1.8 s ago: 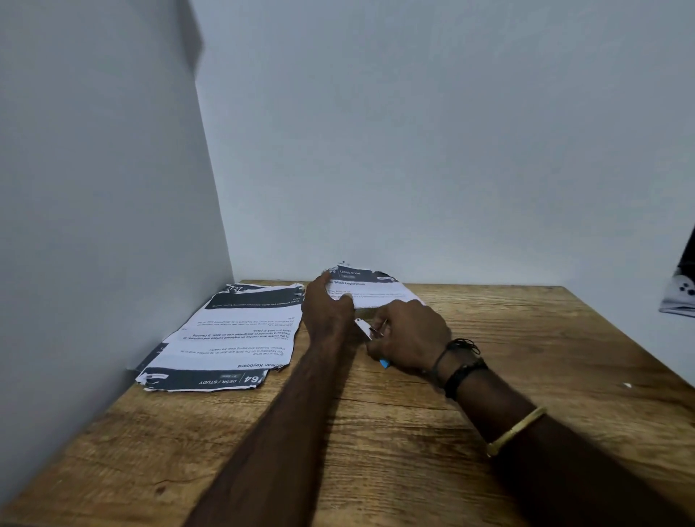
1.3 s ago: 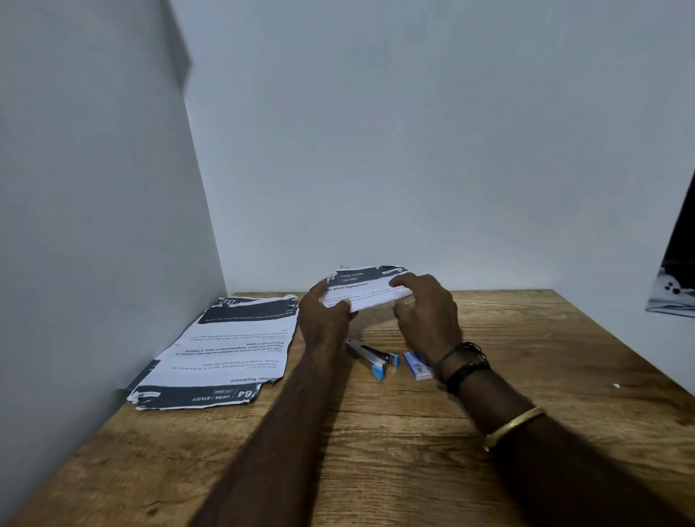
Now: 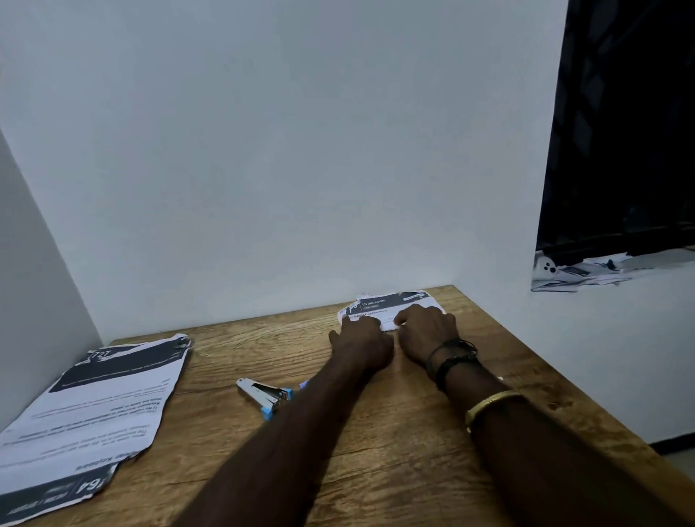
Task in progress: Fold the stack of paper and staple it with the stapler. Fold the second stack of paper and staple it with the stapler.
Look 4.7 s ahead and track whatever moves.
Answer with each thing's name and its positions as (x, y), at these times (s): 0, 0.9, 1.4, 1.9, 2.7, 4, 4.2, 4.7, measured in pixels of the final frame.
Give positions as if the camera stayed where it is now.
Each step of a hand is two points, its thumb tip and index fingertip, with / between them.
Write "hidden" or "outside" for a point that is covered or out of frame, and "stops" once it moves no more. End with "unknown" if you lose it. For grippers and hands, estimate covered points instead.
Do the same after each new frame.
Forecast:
printed paper stack marked 64: (92, 418) (92, 418) (92, 418) (92, 418) (126, 353) (298, 365) (293, 351) (280, 302)
left hand: (382, 336)/(379, 335) (314, 294)/(321, 296) (167, 347)/(177, 352) (123, 391)/(132, 368) (138, 339)/(146, 327) (236, 342)/(232, 329) (223, 328)/(222, 327) (210, 315)/(210, 318)
right hand: (405, 327)/(394, 319) (327, 297)/(319, 294) (179, 347)/(173, 349) (142, 387)/(165, 375) (176, 357)/(185, 338) (331, 330)/(329, 323) (329, 313)/(333, 312) (317, 286)/(327, 312)

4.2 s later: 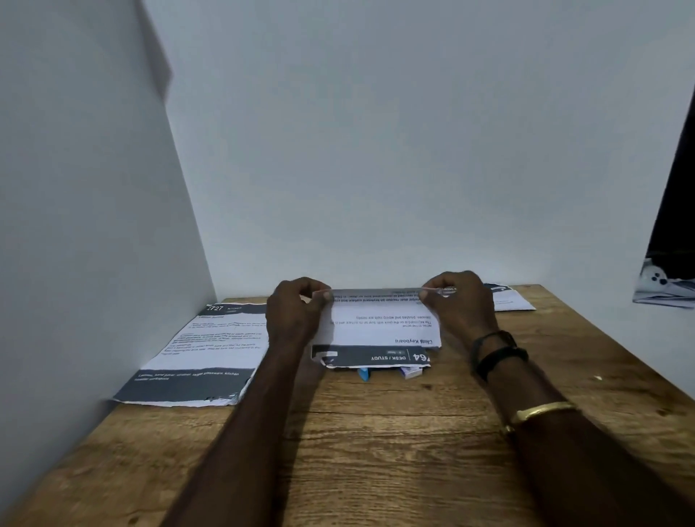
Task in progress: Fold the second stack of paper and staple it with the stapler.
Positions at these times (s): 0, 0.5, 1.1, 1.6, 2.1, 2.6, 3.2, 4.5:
printed paper stack marked 64: (377, 326) (369, 280) (360, 309) (358, 319) (362, 331) (366, 329) (365, 330) (328, 302)
silver and blue stapler: (364, 374) (364, 374) (352, 354) (360, 333) (363, 278) (350, 268) (358, 267) (350, 359)
left hand: (329, 293)/(328, 293) (320, 281)/(319, 284) (332, 319)/(328, 294) (327, 330)/(320, 297) (328, 316)/(326, 295) (326, 314)/(329, 293) (328, 312)/(331, 293) (313, 309)/(305, 297)
right hand: (421, 292)/(425, 292) (419, 264)/(424, 290) (341, 371)/(363, 352) (378, 330)/(373, 329) (364, 288)/(361, 284) (353, 277)/(353, 268) (360, 277)/(359, 269) (349, 333)/(355, 323)

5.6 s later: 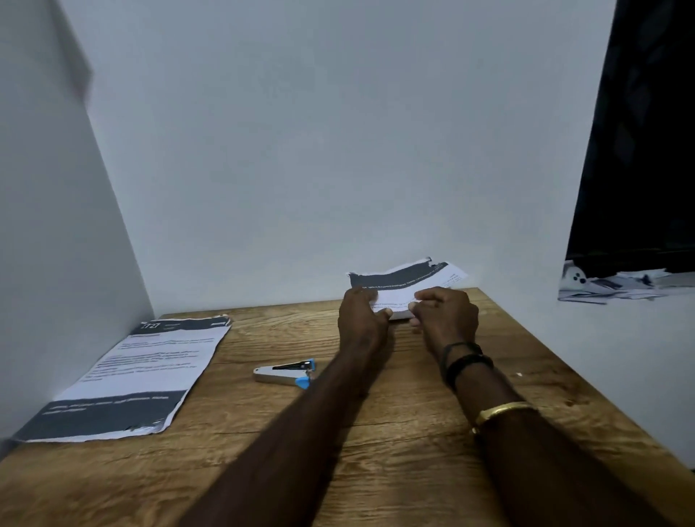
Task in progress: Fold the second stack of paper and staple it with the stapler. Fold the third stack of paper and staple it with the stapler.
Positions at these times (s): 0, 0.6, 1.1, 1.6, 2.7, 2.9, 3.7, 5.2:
printed paper stack marked 64: (402, 286) (416, 304) (425, 309) stops
printed paper stack marked 727: (136, 376) (136, 376) (136, 376) (136, 376) (136, 376) (126, 381) (245, 349) (311, 368)
left hand: (390, 311)/(376, 293) (405, 317)/(396, 312) (400, 302)/(400, 301) (297, 297)/(305, 302) (180, 342)/(186, 330) (177, 341)/(184, 329) (242, 316)/(245, 307) (313, 315)/(314, 306)
right hand: (411, 305)/(413, 298) (428, 317)/(434, 313) (409, 303)/(408, 306) (304, 297)/(301, 303) (199, 344)/(209, 340) (200, 341)/(212, 331) (297, 326)/(291, 313) (334, 307)/(329, 306)

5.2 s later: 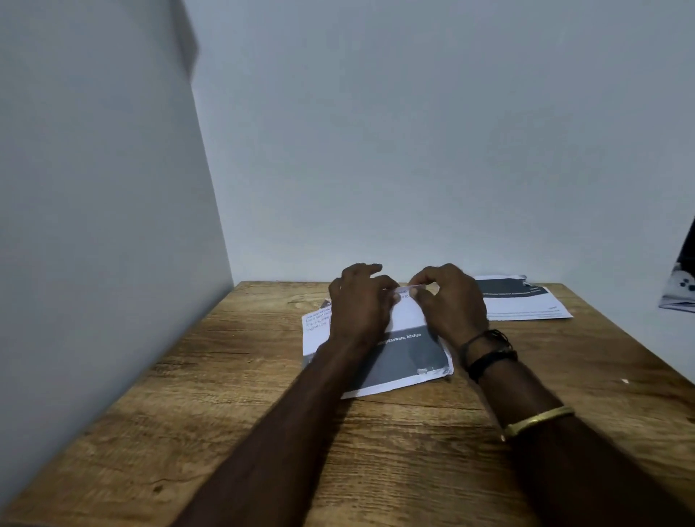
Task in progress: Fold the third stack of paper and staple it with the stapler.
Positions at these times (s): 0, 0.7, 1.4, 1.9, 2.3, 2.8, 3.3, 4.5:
printed paper stack marked 727: (386, 346) (404, 324) (396, 290) (392, 303) (386, 302) (372, 314) (377, 327) (380, 330)
silver and blue stapler: (371, 350) (371, 350) (371, 350) (371, 350) (362, 344) (379, 313) (386, 272) (375, 267)
left hand: (394, 293)/(394, 284) (376, 287)/(369, 287) (325, 254)/(345, 283) (345, 320)/(352, 291) (343, 322)/(349, 294) (350, 312)/(350, 299) (342, 326)/(356, 298) (346, 319)/(360, 295)
right hand: (416, 287)/(412, 286) (449, 272)/(444, 273) (455, 257)/(447, 264) (425, 303)/(437, 318) (362, 355)/(366, 333) (390, 320)/(385, 310) (386, 279)/(383, 274) (375, 275)/(373, 270)

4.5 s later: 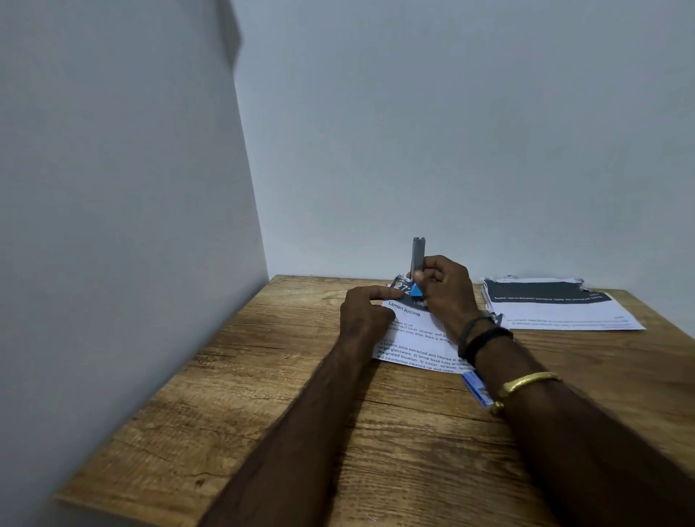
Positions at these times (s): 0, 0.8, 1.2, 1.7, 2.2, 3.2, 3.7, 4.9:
printed paper stack marked 727: (418, 331) (393, 297) (398, 294) (450, 289) (538, 286) (564, 299) (558, 298) (571, 311)
silver and blue stapler: (417, 266) (404, 334) (410, 361) (410, 361) (410, 361) (410, 361) (410, 361) (434, 364)
small blue staple box: (479, 389) (479, 389) (479, 389) (479, 389) (479, 389) (479, 389) (479, 389) (499, 404)
left hand: (385, 319)/(400, 296) (375, 303)/(357, 281) (381, 296)/(361, 278) (423, 305)/(391, 280) (526, 329)/(494, 290) (527, 321)/(539, 306) (525, 324)/(531, 314) (435, 385)/(438, 350)
right hand: (416, 275)/(414, 269) (411, 341)/(405, 332) (409, 338)/(418, 324) (470, 302)/(475, 293) (554, 317)/(563, 297) (583, 322)/(569, 312) (571, 315)/(563, 315) (468, 394)/(469, 377)

